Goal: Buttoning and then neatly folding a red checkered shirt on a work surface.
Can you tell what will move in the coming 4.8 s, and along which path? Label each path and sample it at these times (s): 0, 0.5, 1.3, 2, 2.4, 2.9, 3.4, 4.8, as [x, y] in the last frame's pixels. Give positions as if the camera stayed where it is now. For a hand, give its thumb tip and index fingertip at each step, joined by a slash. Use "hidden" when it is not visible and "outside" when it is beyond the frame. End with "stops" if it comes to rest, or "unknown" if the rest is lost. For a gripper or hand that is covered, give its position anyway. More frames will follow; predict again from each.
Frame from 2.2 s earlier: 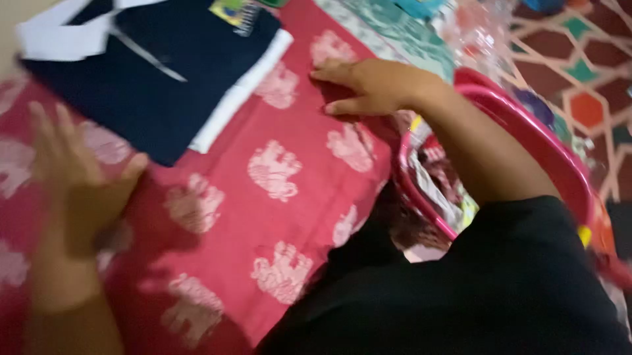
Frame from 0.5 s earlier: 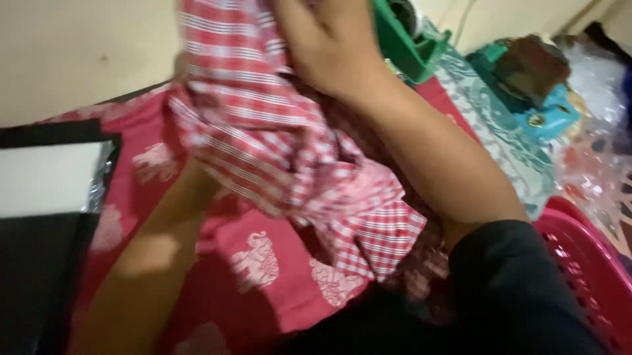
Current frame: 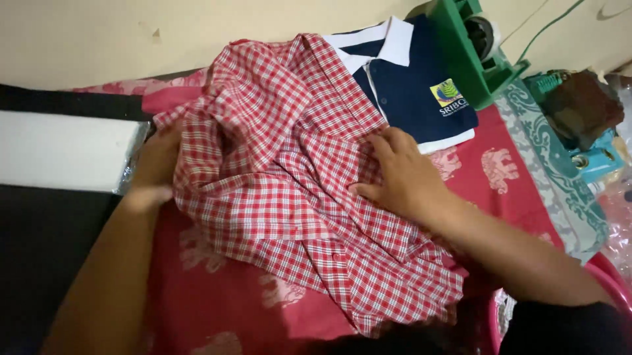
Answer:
red checkered shirt: [301, 187] [282, 199] [298, 212] [287, 204] [299, 207] [282, 181] [293, 202] [298, 186]
left hand: [193, 137]/[203, 130] [94, 143]/[106, 128] [176, 264]/[209, 241] [76, 147]/[34, 101] [80, 180]/[75, 169] [28, 128]/outside [180, 158]/[174, 122] [370, 208]/[368, 194]
right hand: [352, 194]/[372, 142] [428, 149]/[417, 141] [253, 133]/[201, 82] [352, 115]/[342, 62] [365, 111]/[359, 105] [335, 22]/[361, 47] [329, 133]/[344, 88] outside/[428, 28]

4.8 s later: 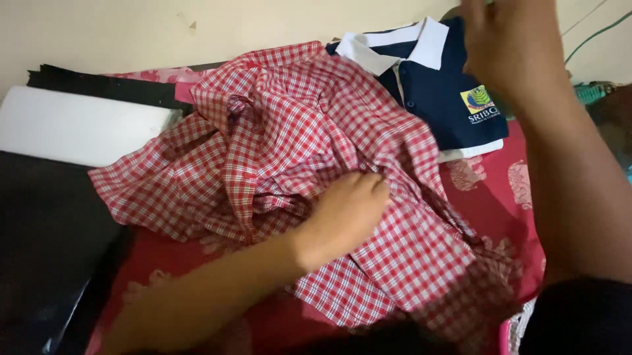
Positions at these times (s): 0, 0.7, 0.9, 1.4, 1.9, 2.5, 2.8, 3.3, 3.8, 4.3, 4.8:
red checkered shirt: [316, 182] [327, 190] [329, 174] [316, 198] [311, 207] [299, 197] [294, 194] [289, 194] [288, 197] [292, 191] [287, 194]
left hand: [385, 210]/[385, 196] [362, 217]/[353, 195] [365, 206]/[368, 203] [338, 223]/[334, 215] [279, 148]/[277, 145] [186, 99]/[196, 70] [231, 123]/[228, 99] [242, 125]/[236, 117] [241, 128]/[236, 123] [241, 128]/[239, 126] [252, 133]/[251, 133]
right hand: [459, 9]/[458, 37] [407, 140]/[419, 136] [473, 44]/[472, 41] [350, 218]/[341, 209] [297, 149]/[305, 144] [294, 136]/[298, 136] [276, 122]/[282, 129] [279, 137]/[278, 127] [285, 123]/[288, 130] [293, 101]/[291, 103] [268, 131]/[258, 124]

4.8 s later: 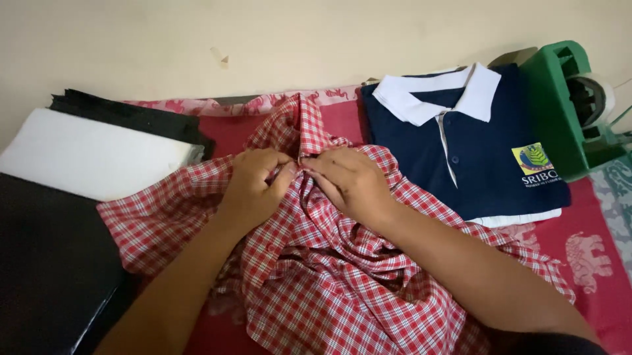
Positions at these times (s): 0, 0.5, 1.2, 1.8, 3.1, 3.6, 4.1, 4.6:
left hand: [295, 169]/[294, 169] [289, 162]/[297, 164] [294, 161]/[296, 158] [294, 169]/[303, 172] [299, 173]/[306, 170] [261, 141]/[258, 133] [281, 180]/[275, 174] [291, 177]/[282, 174]
right hand: [312, 171]/[303, 163] [306, 179]/[302, 174] [305, 177]/[308, 163] [307, 173]/[312, 165] [309, 169]/[320, 175] [308, 174]/[310, 166] [307, 186]/[309, 181] [308, 185]/[304, 182]

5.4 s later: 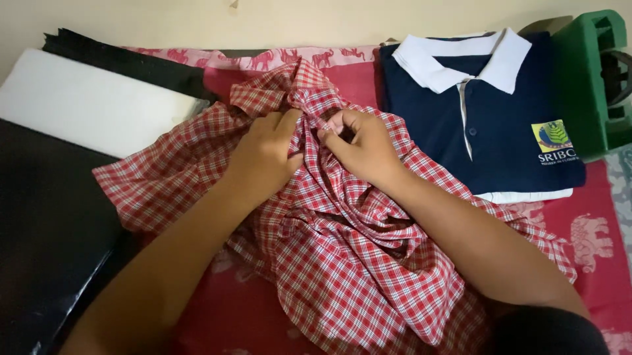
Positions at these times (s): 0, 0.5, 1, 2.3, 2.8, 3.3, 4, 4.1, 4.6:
left hand: [300, 159]/[297, 115] [308, 172]/[281, 129] [289, 123]/[284, 91] [296, 130]/[291, 130] [294, 122]/[296, 133] [283, 127]/[288, 138] [288, 127]/[288, 123] [288, 125]/[288, 120] [282, 125]/[276, 95]
right hand: [324, 134]/[327, 134] [328, 142]/[322, 132] [336, 133]/[317, 108] [311, 136]/[304, 130] [312, 142]/[305, 138] [310, 143]/[304, 136] [309, 146]/[300, 136] [308, 149]/[298, 137] [315, 150]/[299, 134]

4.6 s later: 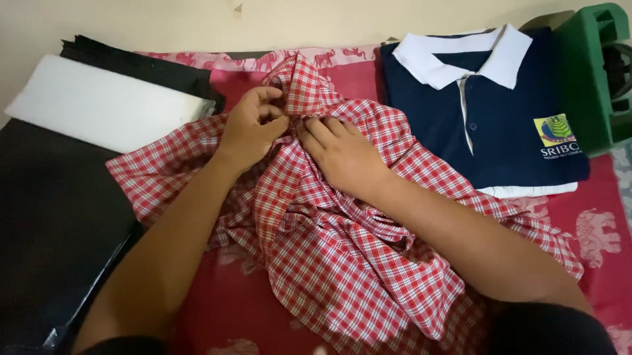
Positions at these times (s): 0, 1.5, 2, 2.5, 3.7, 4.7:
left hand: [284, 123]/[278, 94] [300, 140]/[292, 142] [305, 155]/[303, 149] [305, 143]/[303, 138] [311, 149]/[308, 147] [308, 147]/[308, 149]
right hand: [316, 149]/[301, 133] [317, 144]/[320, 135] [323, 142]/[321, 136] [328, 137]/[327, 134] [318, 146]/[314, 129] [314, 153]/[315, 128]

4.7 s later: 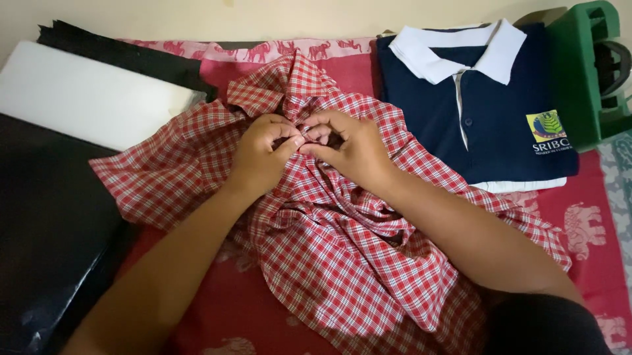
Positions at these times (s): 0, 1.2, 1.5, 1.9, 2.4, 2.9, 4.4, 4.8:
left hand: [298, 141]/[298, 143] [298, 140]/[298, 134] [299, 145]/[298, 139] [288, 136]/[293, 139] [287, 132]/[294, 131] [279, 127]/[276, 109] [296, 145]/[292, 138] [303, 146]/[295, 143]
right hand: [304, 147]/[305, 121] [311, 144]/[312, 128] [313, 143]/[317, 129] [316, 132]/[305, 135] [318, 128]/[310, 129] [308, 184]/[330, 168] [305, 144]/[302, 139] [311, 154]/[310, 149]

